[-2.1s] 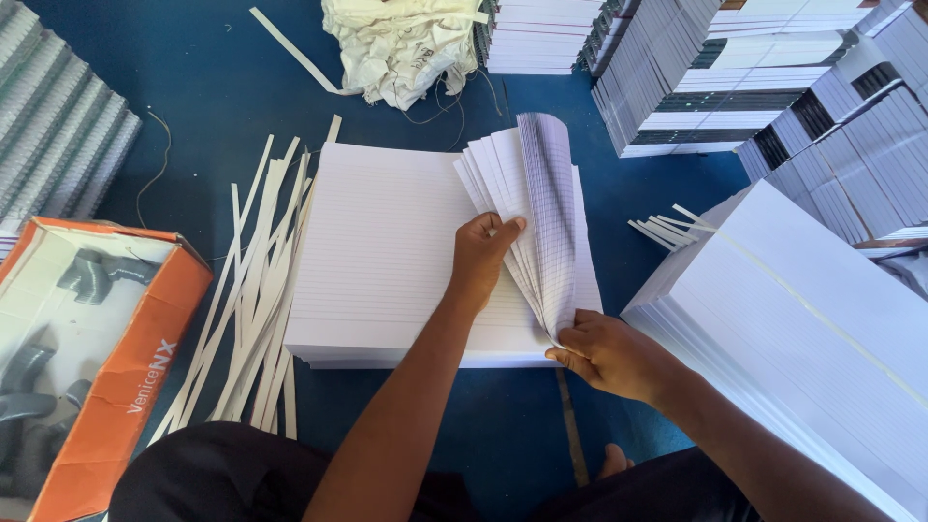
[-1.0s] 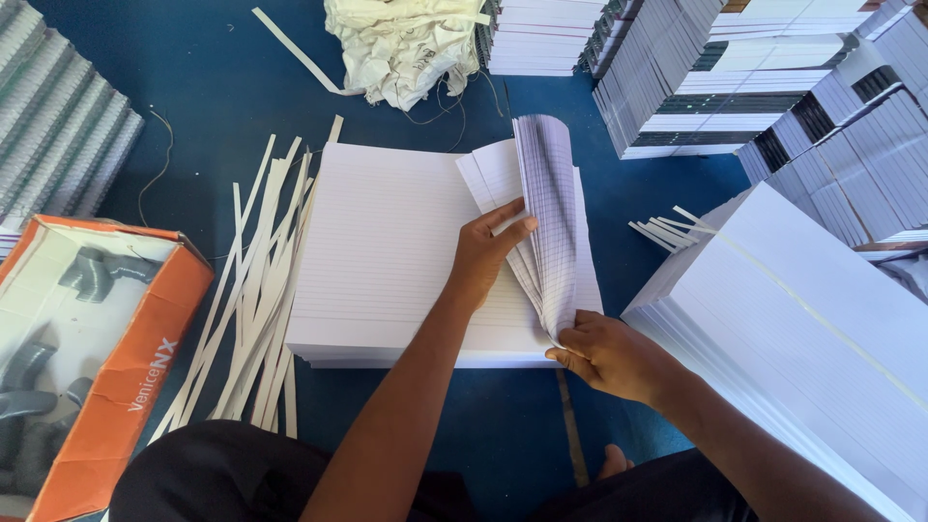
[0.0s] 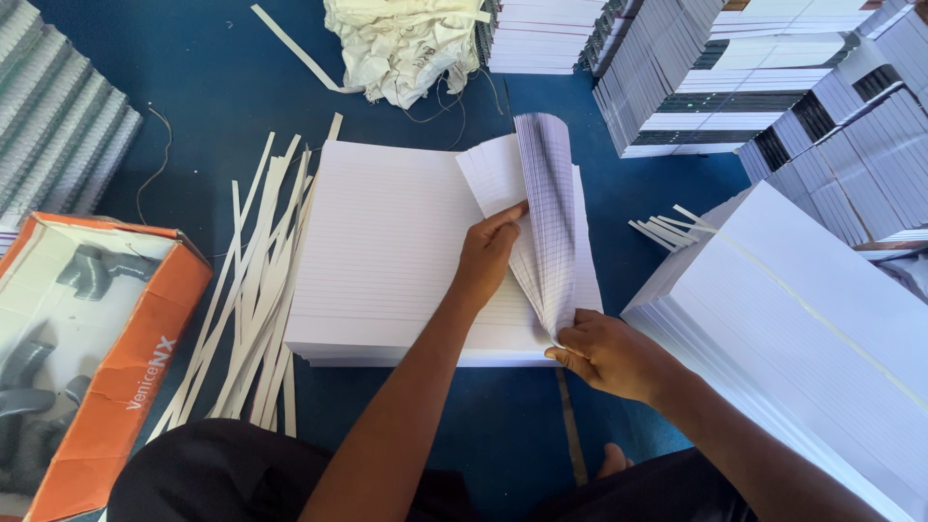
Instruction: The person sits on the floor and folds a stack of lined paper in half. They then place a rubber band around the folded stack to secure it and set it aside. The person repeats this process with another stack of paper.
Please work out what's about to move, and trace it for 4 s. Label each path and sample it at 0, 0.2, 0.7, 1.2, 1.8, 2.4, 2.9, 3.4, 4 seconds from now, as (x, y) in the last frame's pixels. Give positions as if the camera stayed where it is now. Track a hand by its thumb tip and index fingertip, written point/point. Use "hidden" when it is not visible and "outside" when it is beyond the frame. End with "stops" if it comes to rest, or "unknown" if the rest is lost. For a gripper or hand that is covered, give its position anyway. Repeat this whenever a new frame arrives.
left hand: (520, 227)/(529, 204) (529, 219)/(531, 208) (536, 225)/(534, 208) (528, 224)/(517, 196) (537, 224)/(533, 209) (535, 225)/(536, 210) (531, 225)/(536, 230) (527, 225)/(524, 219) (539, 223)/(535, 211)

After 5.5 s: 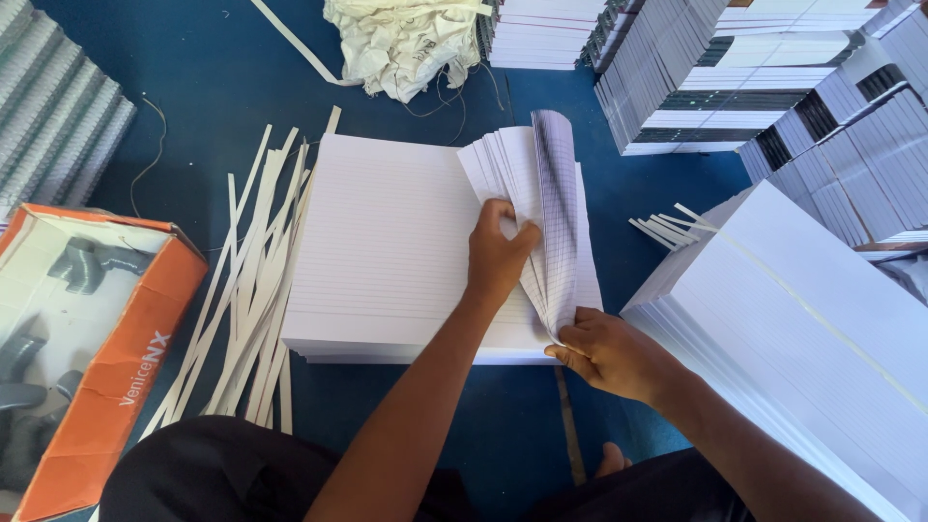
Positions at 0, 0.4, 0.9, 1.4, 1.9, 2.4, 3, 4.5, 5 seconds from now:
left hand: (534, 225)/(521, 215) (527, 229)/(531, 193) (545, 221)/(535, 206) (542, 222)/(539, 205) (535, 225)/(536, 209) (526, 223)/(541, 206) (547, 222)/(542, 210) stops

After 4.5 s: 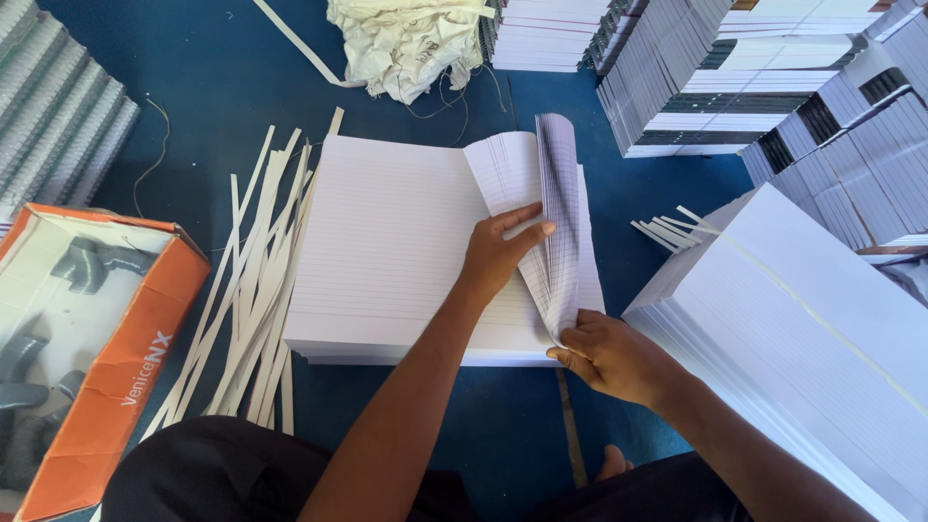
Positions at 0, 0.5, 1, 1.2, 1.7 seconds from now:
left hand: (552, 230)/(543, 212) (548, 229)/(545, 215) (531, 232)/(532, 192) (538, 228)/(544, 213) (551, 231)/(545, 215)

